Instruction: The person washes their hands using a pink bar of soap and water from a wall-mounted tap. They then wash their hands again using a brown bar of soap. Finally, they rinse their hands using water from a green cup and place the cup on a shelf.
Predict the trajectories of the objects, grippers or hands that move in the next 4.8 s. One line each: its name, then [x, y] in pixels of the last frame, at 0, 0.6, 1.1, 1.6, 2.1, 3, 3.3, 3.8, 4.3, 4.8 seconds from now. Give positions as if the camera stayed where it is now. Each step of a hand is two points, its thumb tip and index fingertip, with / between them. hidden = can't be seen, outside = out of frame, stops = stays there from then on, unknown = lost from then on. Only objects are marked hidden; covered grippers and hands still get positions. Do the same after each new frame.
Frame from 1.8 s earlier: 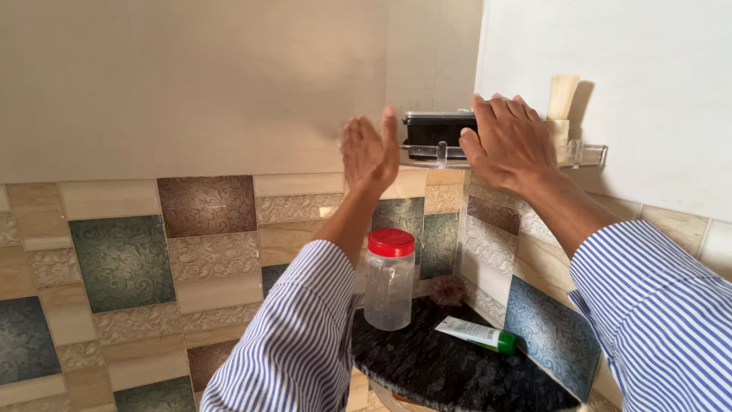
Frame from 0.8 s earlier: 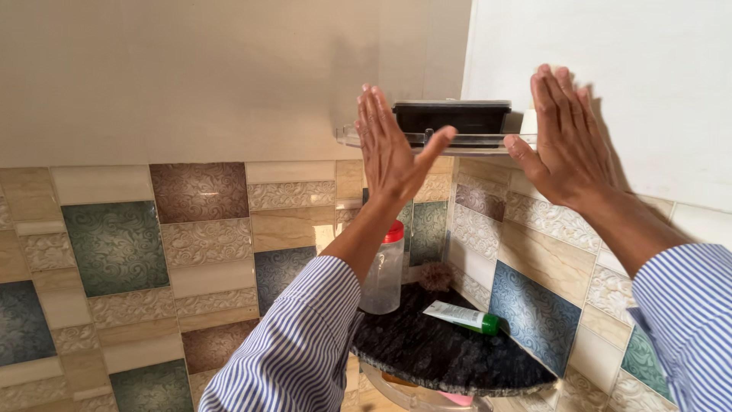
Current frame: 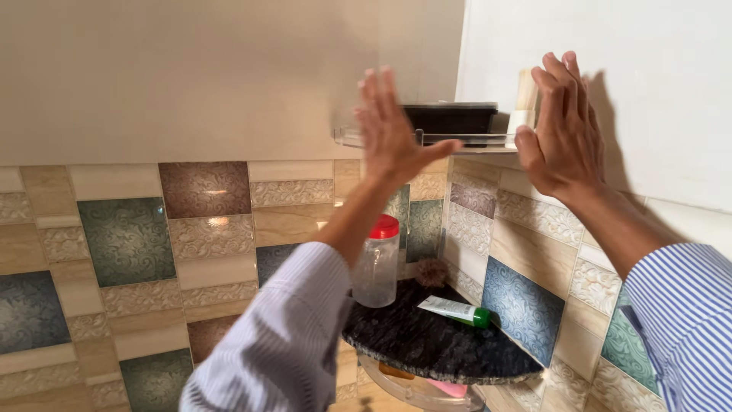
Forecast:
left hand: [459, 149]/[381, 69] [502, 239]/[495, 236] [521, 286]/[516, 277] [504, 254]/[500, 260] [422, 208]/[420, 210] [418, 187]/[435, 134] [429, 194]/[447, 133] [439, 193]/[463, 133] [413, 194]/[457, 141] [415, 189]/[444, 130]
right hand: [526, 131]/[539, 75] [440, 127]/[437, 110] [398, 164]/[392, 161] [407, 158]/[401, 163] [446, 152]/[430, 122] [474, 186]/[471, 122] [481, 187]/[485, 121] [497, 187]/[534, 122] [544, 131]/[487, 124] [574, 139]/[525, 133]

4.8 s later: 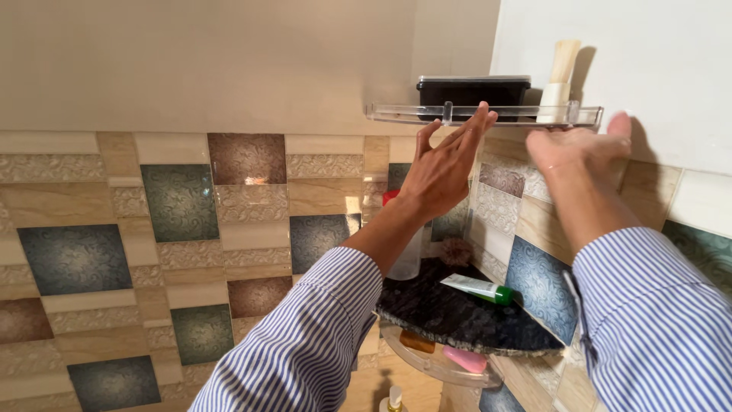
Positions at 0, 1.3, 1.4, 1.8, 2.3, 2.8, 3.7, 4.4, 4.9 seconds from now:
left hand: [445, 166]/[480, 104] [438, 150]/[424, 117] [425, 134]/[403, 130] [404, 96]/[438, 104] [379, 91]/[406, 102] [402, 92]/[447, 86] [415, 113]/[484, 124] [438, 120]/[511, 119] [419, 131]/[465, 122]
right hand: [625, 117]/[569, 111] [512, 112]/[515, 94] [500, 117]/[503, 97] [499, 117]/[501, 96] [512, 111]/[514, 93] [533, 110]/[506, 94] [548, 133]/[500, 112] [563, 126]/[516, 113] [551, 126]/[519, 125]

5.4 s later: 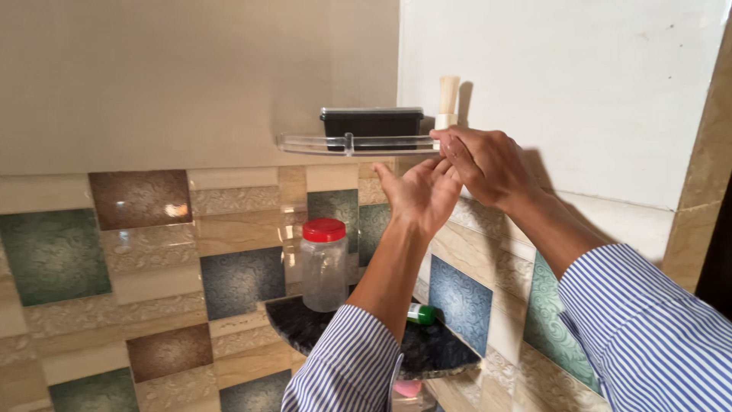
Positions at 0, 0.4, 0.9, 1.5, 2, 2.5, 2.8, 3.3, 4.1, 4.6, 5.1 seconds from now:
left hand: [373, 165]/[448, 156] [394, 172]/[441, 187] [424, 334]/[413, 325] [463, 395]/[452, 355] [437, 378]/[418, 342] [411, 396]/[408, 354] outside/[447, 370] outside/[455, 388] [300, 389]/[296, 357] [299, 405]/[312, 363] outside/[281, 378]
right hand: [445, 142]/[435, 137] [446, 182]/[445, 185] [457, 346]/[446, 339] [469, 331]/[447, 326] [471, 350]/[448, 343] [446, 341]/[436, 339] [426, 343]/[424, 345] [425, 357]/[430, 364] [414, 365]/[424, 366] [369, 405]/[365, 373] outside/[365, 401]

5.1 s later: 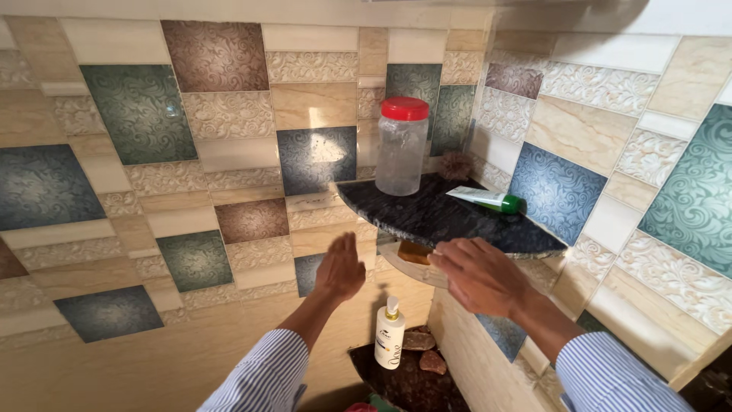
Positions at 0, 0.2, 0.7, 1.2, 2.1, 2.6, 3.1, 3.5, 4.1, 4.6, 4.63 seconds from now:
pink bar of soap: [539, 260] [539, 260] [539, 260] [507, 257] [478, 254] [477, 245] [479, 245] [450, 262] [328, 345] [191, 410] outside
left hand: [362, 262]/[349, 232] [381, 276]/[367, 255] [404, 278]/[404, 273] [441, 299]/[438, 283] [465, 259]/[461, 248] [464, 243]/[459, 234] [461, 247]/[455, 220] [414, 246]/[407, 234] [290, 294]/[288, 282] [172, 355]/[173, 347] [162, 361]/[164, 352]
right hand: [452, 276]/[435, 253] [442, 300]/[431, 285] [466, 297]/[449, 279] [464, 298]/[469, 283] [468, 261]/[474, 249] [464, 250]/[474, 237] [462, 247]/[463, 234] [413, 252]/[416, 232] [305, 318]/[295, 279] [189, 390]/[183, 332] [181, 394]/[175, 336]

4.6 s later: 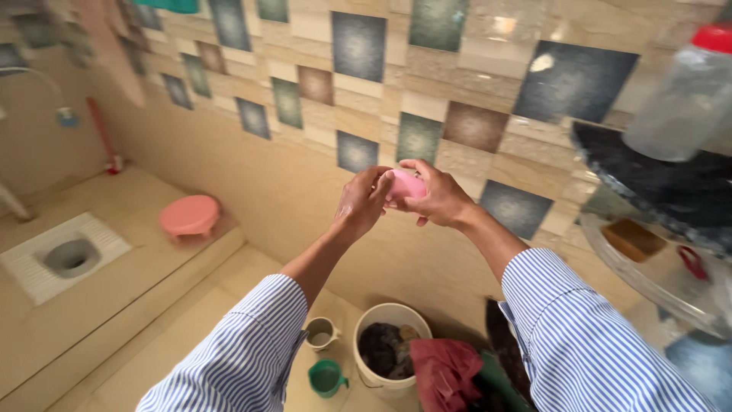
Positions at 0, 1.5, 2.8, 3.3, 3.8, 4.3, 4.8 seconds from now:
pink bar of soap: [406, 185] outside outside outside outside outside outside
left hand: [391, 173]/[391, 172] outside outside outside outside outside outside
right hand: [393, 203]/[403, 164] [20, 253]/[48, 227] outside outside outside outside outside

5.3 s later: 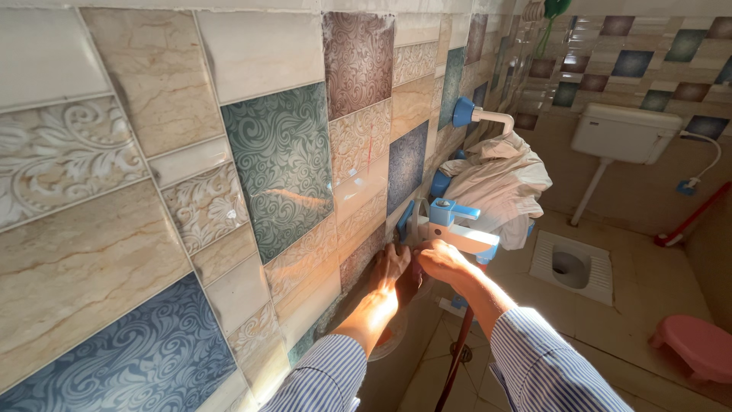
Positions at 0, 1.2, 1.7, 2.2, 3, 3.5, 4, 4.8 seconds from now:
pink bar of soap: [412, 275] [409, 291] [409, 291] [409, 291] hidden hidden hidden hidden
left hand: [417, 272]/[402, 254] [484, 252]/[469, 254] [604, 265]/[581, 268] outside outside unknown
right hand: [423, 262]/[415, 269] [495, 257]/[490, 267] [621, 268]/[633, 286] outside outside unknown

